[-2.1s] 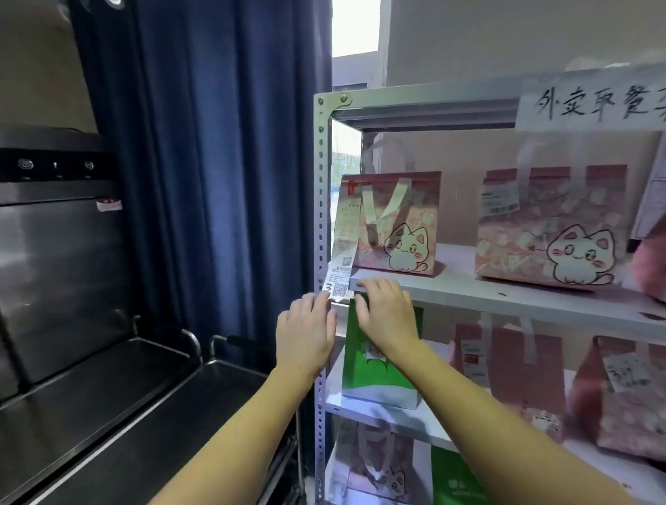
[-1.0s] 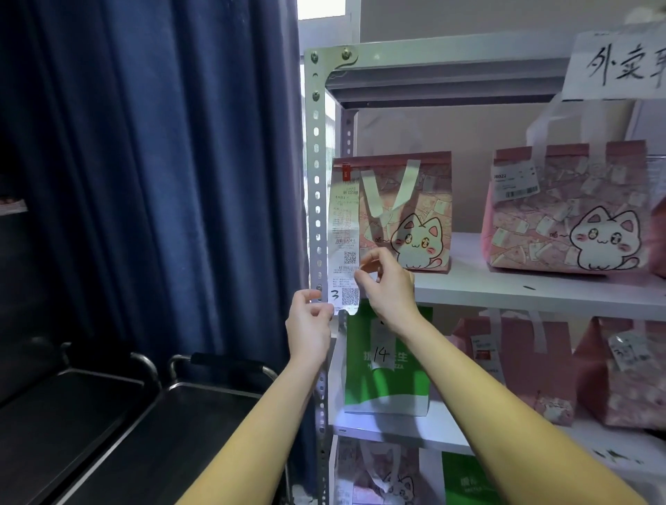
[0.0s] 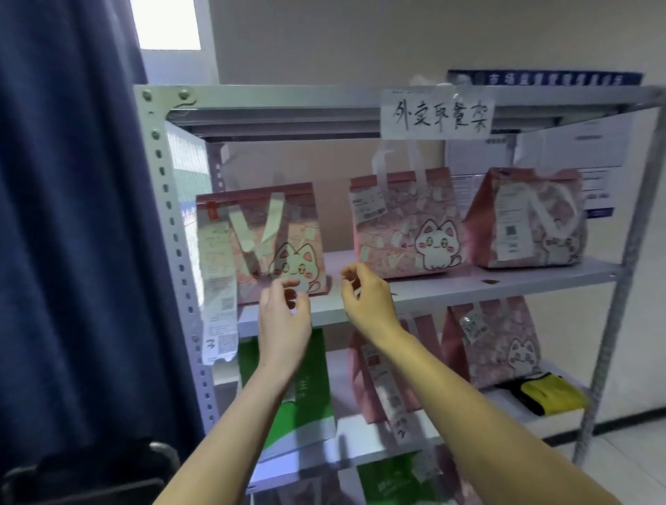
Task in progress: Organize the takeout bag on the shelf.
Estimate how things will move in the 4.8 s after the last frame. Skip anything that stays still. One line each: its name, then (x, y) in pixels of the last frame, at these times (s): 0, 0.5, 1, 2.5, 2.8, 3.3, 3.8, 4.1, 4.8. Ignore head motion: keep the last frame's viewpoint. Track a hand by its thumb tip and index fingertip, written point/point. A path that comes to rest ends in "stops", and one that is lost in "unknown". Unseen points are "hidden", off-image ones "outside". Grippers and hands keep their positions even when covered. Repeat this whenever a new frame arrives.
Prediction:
left hand: (300, 290)/(299, 281) (394, 255)/(390, 246) (495, 249)/(484, 237) (415, 478)/(410, 468) (400, 481)/(395, 470) (390, 438)/(385, 434) (388, 428)/(394, 431) (387, 430)/(394, 438) (329, 416)/(330, 415)
right hand: (347, 283)/(341, 278) (430, 256)/(424, 251) (519, 251)/(514, 239) (463, 458)/(451, 443) (439, 458)/(429, 444) (413, 420)/(407, 412) (408, 416)/(407, 410) (408, 419)/(408, 413) (356, 412)/(351, 404)

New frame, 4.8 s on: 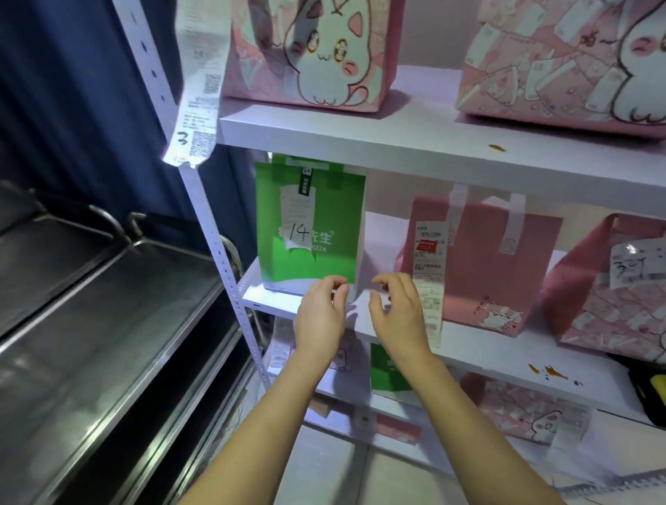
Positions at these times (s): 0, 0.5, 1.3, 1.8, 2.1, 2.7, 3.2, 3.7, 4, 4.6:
left hand: (342, 284)/(346, 283) (288, 263)/(291, 254) (272, 359)/(278, 355) (264, 394)/(268, 388) (272, 391)/(276, 385) (297, 400)/(303, 399) (375, 404)/(380, 409) (417, 389)/(421, 377) (417, 384)/(415, 368) (444, 409)/(443, 396)
right hand: (377, 295)/(374, 284) (333, 281)/(330, 266) (325, 373)/(319, 363) (304, 407)/(297, 399) (307, 399)/(300, 393) (342, 406)/(335, 392) (427, 416)/(426, 407) (462, 388)/(461, 389) (463, 387)/(458, 390) (504, 427)/(499, 426)

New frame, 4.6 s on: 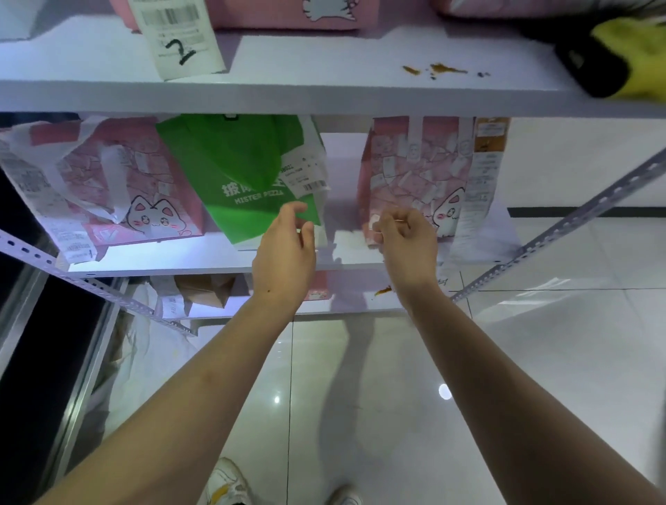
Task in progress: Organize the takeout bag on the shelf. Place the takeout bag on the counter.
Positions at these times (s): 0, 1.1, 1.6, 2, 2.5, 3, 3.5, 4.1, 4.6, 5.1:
pink cat-print takeout bag with long orange-topped receipt: (429, 177) (429, 177) (429, 177) (429, 177) (429, 177) (429, 177) (429, 177) (430, 180) (440, 202) (491, 289)
left hand: (302, 221)/(302, 206) (437, 250)/(435, 248) (427, 271)/(435, 270) (482, 276)/(486, 285) (500, 262)/(500, 276) (503, 273)/(510, 280) (473, 265)/(480, 271) (392, 179)/(379, 161) (393, 200)/(391, 196) (429, 281)/(423, 264)
right hand: (388, 217)/(382, 219) (487, 257)/(479, 252) (472, 252)/(467, 257) (514, 270)/(505, 278) (534, 309)/(525, 316) (540, 301)/(529, 307) (521, 248)/(508, 243) (500, 171)/(504, 159) (515, 194)/(510, 182) (598, 285)/(588, 262)

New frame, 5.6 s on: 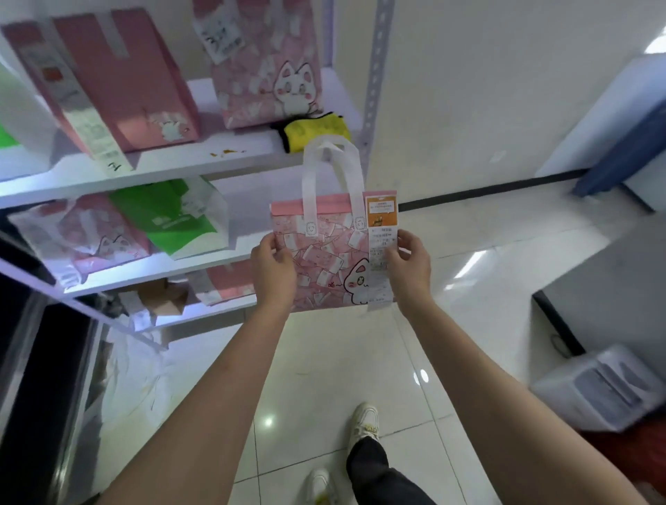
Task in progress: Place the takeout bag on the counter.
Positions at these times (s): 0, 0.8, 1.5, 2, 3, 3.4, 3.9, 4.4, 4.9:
pink cat-print takeout bag with long orange-topped receipt: (333, 251) outside outside outside outside outside outside outside outside
left hand: (283, 245)/(283, 234) (621, 185)/(614, 172) outside outside outside outside outside outside outside
right hand: (392, 245)/(394, 231) outside outside outside outside outside outside outside outside

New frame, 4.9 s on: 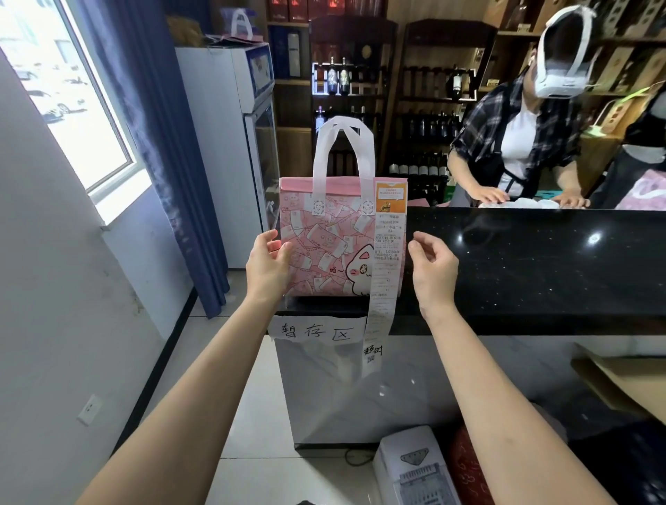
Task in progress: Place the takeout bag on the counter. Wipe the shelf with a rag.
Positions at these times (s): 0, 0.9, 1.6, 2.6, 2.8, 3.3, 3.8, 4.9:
left hand: (287, 240)/(274, 229) (273, 349)/(267, 334) outside unknown
right hand: (415, 242)/(417, 233) (364, 328)/(357, 324) outside unknown

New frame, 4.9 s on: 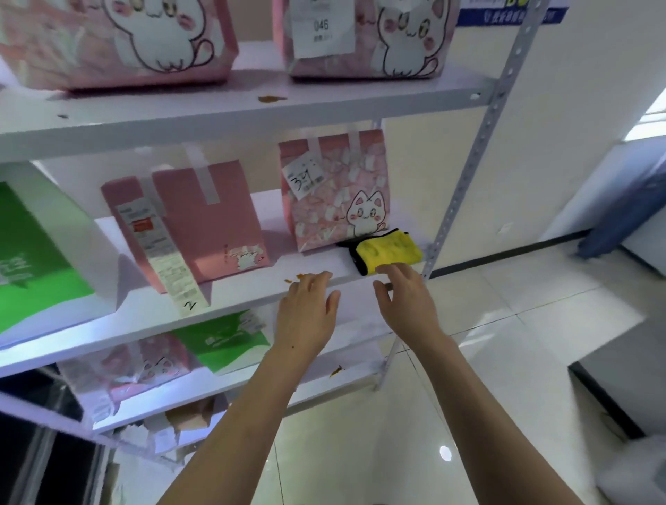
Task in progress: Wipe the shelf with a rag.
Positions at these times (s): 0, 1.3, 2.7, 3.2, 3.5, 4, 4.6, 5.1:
yellow rag with black trim: (386, 251) (370, 264) (269, 176) (262, 86) (283, 75) (277, 69) (270, 113) (282, 120)
left hand: (334, 291)/(327, 274) (359, 262)/(349, 253) (193, 183)/(195, 166) (174, 135)/(174, 114) (180, 145)/(183, 123) (178, 145)/(182, 125) (166, 151)/(182, 126) (169, 158)/(174, 116)
right hand: (379, 283)/(378, 271) (376, 276)/(373, 258) (264, 196)/(281, 156) (256, 108)/(273, 59) (282, 82)/(292, 59) (285, 57)/(285, 34) (263, 93)/(270, 83) (275, 94)/(275, 84)

